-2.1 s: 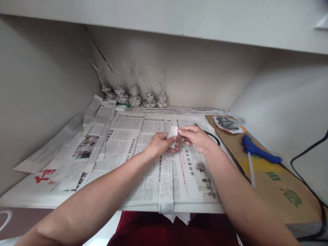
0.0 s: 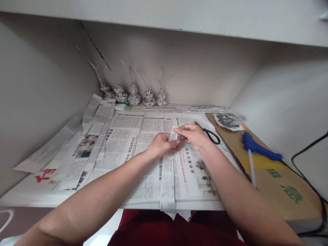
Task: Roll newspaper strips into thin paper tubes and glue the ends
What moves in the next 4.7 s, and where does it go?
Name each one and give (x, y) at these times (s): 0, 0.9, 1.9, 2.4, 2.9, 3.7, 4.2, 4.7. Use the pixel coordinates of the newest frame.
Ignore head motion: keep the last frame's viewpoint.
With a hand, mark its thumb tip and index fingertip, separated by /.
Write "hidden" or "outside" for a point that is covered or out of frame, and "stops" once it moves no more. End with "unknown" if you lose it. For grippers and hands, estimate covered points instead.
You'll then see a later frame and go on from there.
left hand: (183, 141)/(182, 142) (182, 137)/(180, 141) (182, 139)/(183, 144) (183, 141)/(185, 145) (185, 144)/(187, 150) stops
right hand: (173, 129)/(177, 133) (173, 130)/(174, 132) (172, 132)/(176, 134) (172, 132)/(178, 134) (180, 122)/(180, 125) (174, 131)/(173, 134) (175, 131)/(178, 134) (175, 131)/(175, 135)

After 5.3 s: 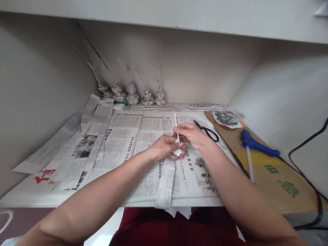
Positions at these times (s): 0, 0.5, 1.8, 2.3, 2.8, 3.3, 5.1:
newspaper strip / thin paper tube: (169, 166) (169, 165) (170, 164) (171, 164) (172, 164) (174, 164) (179, 158)

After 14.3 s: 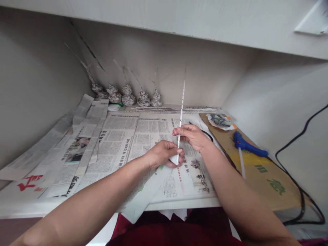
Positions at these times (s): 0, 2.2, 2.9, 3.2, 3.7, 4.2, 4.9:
newspaper strip / thin paper tube: (176, 158) (175, 157) (178, 152) (179, 149) (180, 146) (180, 143) (181, 139)

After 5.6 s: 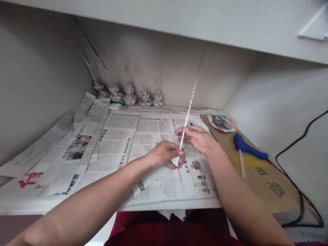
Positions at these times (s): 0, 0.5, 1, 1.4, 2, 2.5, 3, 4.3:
newspaper strip / thin paper tube: (184, 133) (187, 124) (188, 119) (190, 112) (191, 109) (192, 109) (193, 109) (213, 110)
left hand: (187, 153)/(185, 158) (187, 152)/(184, 157) (187, 152)/(184, 157) (187, 152)/(185, 157) (187, 154)/(184, 158) (187, 154)/(184, 158) (188, 155)/(185, 160) (166, 138)/(164, 136)

